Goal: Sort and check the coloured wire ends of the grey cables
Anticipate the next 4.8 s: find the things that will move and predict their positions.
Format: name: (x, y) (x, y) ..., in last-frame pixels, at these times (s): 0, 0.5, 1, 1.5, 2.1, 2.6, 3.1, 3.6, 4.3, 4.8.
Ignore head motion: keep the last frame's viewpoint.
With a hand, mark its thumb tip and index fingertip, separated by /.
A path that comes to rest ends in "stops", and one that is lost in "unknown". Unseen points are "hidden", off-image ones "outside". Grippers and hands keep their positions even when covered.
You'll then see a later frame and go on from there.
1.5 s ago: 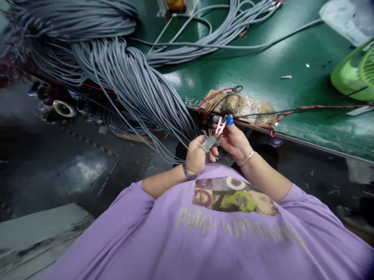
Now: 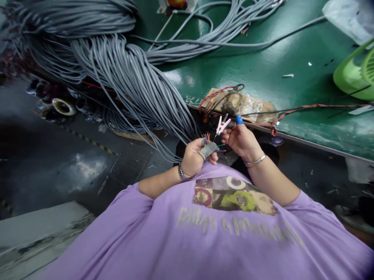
left hand: (217, 144)/(213, 151) (221, 138)/(215, 146) (218, 141)/(212, 147) (215, 139)/(207, 141) (220, 141)/(209, 145) (215, 145)/(207, 147) (216, 141)/(210, 146) (217, 150)/(211, 153) (217, 145)/(212, 149) (215, 138)/(211, 143)
right hand: (231, 117)/(226, 129) (235, 108)/(216, 122) (240, 110)/(219, 124) (232, 112)/(221, 127) (232, 111)/(215, 120) (222, 136)/(219, 138) (221, 134)/(218, 139) (212, 144)/(214, 144) (213, 141)/(216, 142) (232, 114)/(221, 130)

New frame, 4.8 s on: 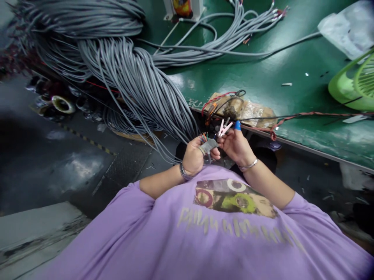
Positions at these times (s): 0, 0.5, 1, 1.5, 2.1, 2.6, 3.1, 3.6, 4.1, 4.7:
grey cable with coloured wire ends: (206, 142) (211, 141) (207, 143) (212, 144) (200, 137) (199, 142) (198, 150) hidden hidden hidden
large bunch of grey cables: (235, 36) (235, 36) (235, 36) (235, 36) (235, 36) (235, 36) (235, 36) (235, 36) (230, 37) (235, 63)
left hand: (217, 140)/(212, 145) (223, 139)/(218, 145) (217, 142)/(212, 145) (218, 145)/(209, 148) (211, 134)/(206, 140) (215, 143)/(208, 131) (197, 94)/(197, 88) (206, 38)/(195, 36) (194, 47)/(181, 42) (205, 67)/(200, 71)
right hand: (234, 118)/(223, 133) (237, 114)/(217, 126) (240, 115)/(219, 130) (232, 116)/(219, 125) (237, 125)/(234, 139) (245, 133)/(243, 137) (291, 106)/(284, 105) (285, 108)/(278, 108) (283, 110)/(275, 110) (282, 108)/(272, 110)

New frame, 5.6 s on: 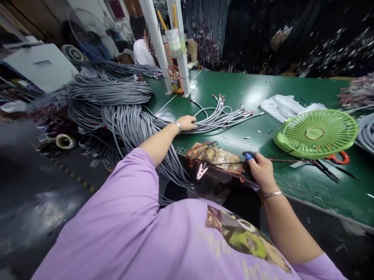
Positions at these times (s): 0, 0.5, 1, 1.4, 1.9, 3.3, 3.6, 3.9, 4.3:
large bunch of grey cables: (219, 122) (219, 122) (222, 120) (223, 121) (216, 93) (267, 172) (245, 186) (174, 212) (178, 197)
small bunch of grey cables: (215, 113) (198, 98) (208, 111) stops
left hand: (197, 128)/(195, 126) (193, 107)/(192, 101) (207, 132)/(204, 122) (206, 133)/(206, 124) (206, 101)/(198, 100) (234, 164)/(242, 151) (232, 180)/(227, 166) (195, 204)/(183, 200) (195, 199)/(187, 195)

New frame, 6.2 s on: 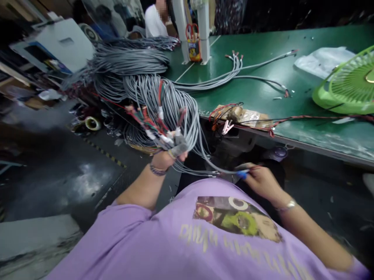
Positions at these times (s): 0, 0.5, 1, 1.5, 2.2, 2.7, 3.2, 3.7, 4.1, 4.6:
large bunch of grey cables: (172, 142) (197, 139) (200, 139) (209, 141) (202, 140) stops
left hand: (188, 145)/(185, 148) (210, 143)/(210, 144) (216, 144)/(213, 146) (222, 151)/(215, 153) (218, 143)/(213, 147) (219, 147)/(214, 150) (218, 143)/(214, 147) stops
right hand: (241, 171)/(245, 175) (209, 151)/(215, 157) (211, 154)/(215, 155) (215, 146)/(222, 148) (217, 146)/(221, 148) (216, 142)/(219, 142) (219, 141)/(223, 145) (218, 146)/(222, 150) (219, 141)/(221, 146) (221, 147)/(224, 152)

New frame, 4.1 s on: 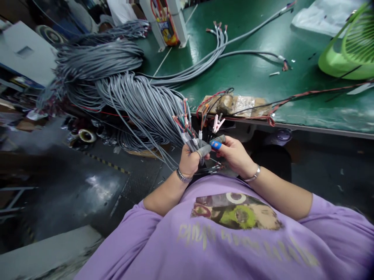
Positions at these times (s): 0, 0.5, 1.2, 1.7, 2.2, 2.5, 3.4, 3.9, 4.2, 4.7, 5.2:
large bunch of grey cables: (193, 142) (193, 140) (202, 140) (199, 134) (198, 132) (198, 132) (196, 135) stops
left hand: (211, 146)/(206, 150) (210, 144)/(205, 149) (216, 154)/(209, 156) (215, 144)/(209, 146) (215, 141)/(209, 144) (215, 141)/(210, 142) (216, 141)/(210, 143) stops
right hand: (210, 143)/(214, 145) (213, 149)/(219, 151) (212, 139)/(220, 143) (226, 114)/(216, 130) (225, 112)/(210, 125) (221, 113)/(213, 124) (222, 114)/(215, 124) (226, 109)/(213, 124) (226, 109)/(211, 123) (225, 108)/(213, 123) (225, 109)/(214, 123)

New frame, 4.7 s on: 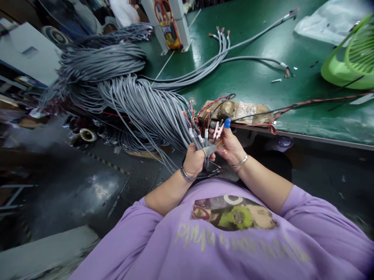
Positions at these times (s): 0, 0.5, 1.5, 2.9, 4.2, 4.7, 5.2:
large bunch of grey cables: (199, 141) (198, 142) (193, 146) (196, 143) (198, 148) (197, 148) (196, 144)
right hand: (226, 114)/(214, 129) (226, 115)/(215, 128) (231, 120)/(213, 133) (229, 117)/(214, 131) (216, 150)/(218, 149) (215, 148)/(218, 149) (224, 124)/(218, 136)

